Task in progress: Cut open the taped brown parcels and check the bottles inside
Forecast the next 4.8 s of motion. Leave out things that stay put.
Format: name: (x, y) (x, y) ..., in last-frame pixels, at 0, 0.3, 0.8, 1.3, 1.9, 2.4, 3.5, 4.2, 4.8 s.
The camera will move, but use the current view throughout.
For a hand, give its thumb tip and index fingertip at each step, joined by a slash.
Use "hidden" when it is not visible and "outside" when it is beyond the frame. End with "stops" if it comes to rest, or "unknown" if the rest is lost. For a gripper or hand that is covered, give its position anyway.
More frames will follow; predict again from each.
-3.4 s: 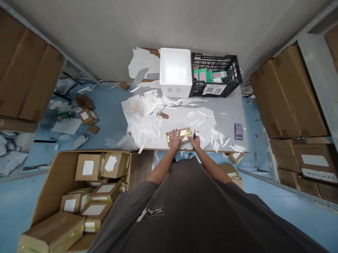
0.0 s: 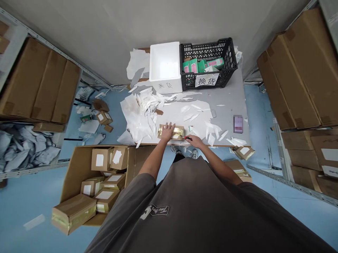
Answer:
red and black utility knife: (187, 138) (185, 134) (184, 135) (184, 134) (199, 129) (185, 132) hidden (202, 132) (204, 133)
right hand: (186, 139)/(186, 139) (185, 136)/(185, 134) (184, 137)/(185, 134) (184, 135)/(186, 133) (201, 132)/(203, 132) (184, 134)/(185, 132) unknown

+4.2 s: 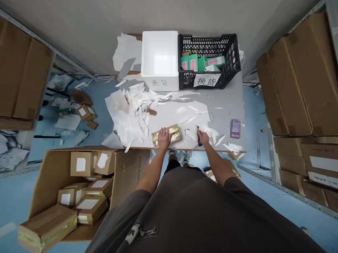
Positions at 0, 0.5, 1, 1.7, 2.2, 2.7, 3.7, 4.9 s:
small taped brown parcel: (166, 136) (166, 134) (159, 128) (159, 128) (159, 129) (158, 129) (162, 131) (144, 128)
green and pink product box: hidden hidden hidden (154, 131) (154, 131) (154, 133) (159, 129) (175, 135)
left hand: (171, 133)/(169, 129) (167, 135)/(166, 130) (151, 136)/(150, 128) (149, 139)/(151, 133) (151, 144)/(152, 140) (153, 147)/(154, 144) (156, 145)/(158, 146) (147, 143)/(150, 139)
right hand: (199, 132)/(200, 134) (171, 135)/(177, 131) (156, 125)/(165, 118) (163, 136)/(168, 131) (164, 135)/(169, 132) (153, 132)/(152, 123) (153, 128)/(162, 124) (172, 139)/(176, 130)

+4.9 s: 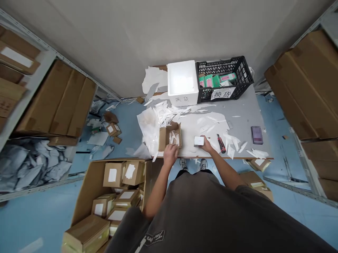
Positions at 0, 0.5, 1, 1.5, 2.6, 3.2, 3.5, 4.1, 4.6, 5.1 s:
pale bottle with silver lid: hidden hidden hidden hidden (200, 141) (207, 129) (208, 119) (212, 122) (217, 122) (213, 123)
left hand: (176, 149)/(179, 145) (202, 139)/(203, 135) (198, 141)/(201, 136) (200, 149)/(198, 136) (201, 148)/(197, 137) (208, 138)/(201, 123) (211, 133)/(202, 115) (216, 134)/(205, 116) (222, 139)/(209, 117) (219, 139)/(202, 118)
right hand: (197, 145)/(199, 137) (201, 147)/(198, 139) (200, 148)/(199, 138) (199, 146)/(198, 134) (200, 145)/(199, 139) (208, 121)/(212, 120) (209, 132)/(206, 114) (213, 132)/(215, 114) (216, 133)/(217, 114) (213, 134)/(216, 114)

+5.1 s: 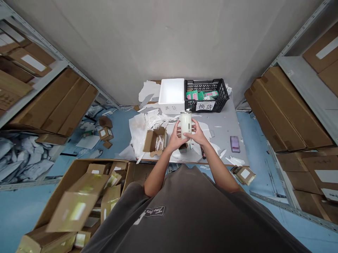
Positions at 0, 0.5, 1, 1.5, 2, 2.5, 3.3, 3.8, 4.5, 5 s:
pale bottle with silver lid: (186, 125) (185, 127) (185, 127) (184, 130) (184, 128) (187, 133) (186, 140) (183, 143) stops
left hand: (190, 138)/(178, 120) (190, 140)/(179, 122) (191, 141)/(178, 122) (188, 140)/(179, 123) (189, 142)/(177, 123) (188, 144)/(181, 127) (181, 151)/(181, 139) (181, 147)/(186, 140) (181, 150)/(184, 144) (175, 143)/(175, 141)
right hand: (184, 133)/(190, 118) (183, 135)/(188, 119) (182, 135)/(189, 119) (183, 136)/(187, 120) (182, 135)/(189, 120) (183, 135)/(189, 121) (183, 142)/(188, 134) (180, 148)/(183, 140) (184, 143)/(186, 146) (185, 143)/(188, 147)

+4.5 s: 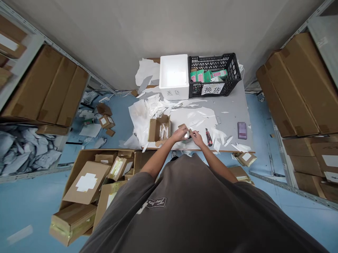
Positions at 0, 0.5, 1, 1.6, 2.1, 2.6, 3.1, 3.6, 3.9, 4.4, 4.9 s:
small taped brown parcel: (160, 130) (160, 130) (160, 130) (160, 130) (160, 130) (160, 130) (160, 130) (160, 130) (160, 130) (163, 131) (165, 135)
green and pink product box: (187, 135) (187, 133) (187, 134) (188, 135) (187, 135) (189, 128) (205, 90) (209, 71) (211, 67) stops
left hand: (187, 139)/(190, 133) (181, 132)/(180, 129) (186, 135)/(185, 128) (184, 139)/(186, 136) (184, 142)/(182, 130) (188, 131)/(184, 126) (201, 98)/(197, 88) (209, 65)/(203, 57) (184, 92)/(181, 83) (163, 148)/(162, 142) (161, 147)/(164, 145)
right hand: (190, 132)/(192, 135) (191, 132)/(194, 136) (188, 140)/(188, 134) (189, 138)/(188, 137) (191, 141)/(193, 130) (186, 131)/(190, 124) (203, 92)/(208, 90) (220, 61)/(225, 58) (196, 83)/(199, 74) (165, 147)/(163, 138) (171, 143)/(169, 142)

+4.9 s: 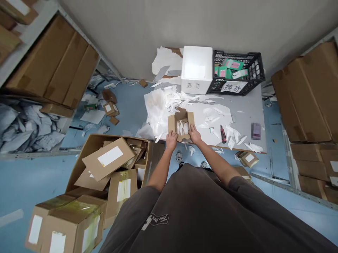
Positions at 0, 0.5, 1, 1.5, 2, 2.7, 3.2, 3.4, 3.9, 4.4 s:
small taped brown parcel: (182, 126) (253, 128) (316, 189) hidden hidden hidden hidden hidden hidden hidden
large brown parcel with white labels: (73, 226) (73, 226) (73, 226) (73, 226) (73, 226) (86, 221) (94, 210) (95, 208) (96, 202) (96, 204)
brown parcel with label and yellow tape: (43, 218) (43, 218) (43, 218) (43, 218) (43, 218) (43, 218) (43, 218) (43, 218) (51, 222) (67, 196)
left hand: (179, 137)/(181, 135) (243, 142)/(244, 144) (293, 183)/(304, 188) (258, 158)/(268, 149) (173, 180)/(163, 171) (98, 241)/outside (101, 227)/(79, 243) (103, 225)/(79, 240) (52, 230)/(44, 240) (67, 203)/(56, 209)
right hand: (187, 135)/(186, 134) (257, 151)/(252, 149) (294, 201)/(304, 194) (283, 163)/(296, 153) (191, 156)/(186, 145) (107, 212)/(79, 222) (106, 205)/(84, 212) (107, 201)/(85, 207) (104, 199)/(88, 201) (103, 200)/(88, 204)

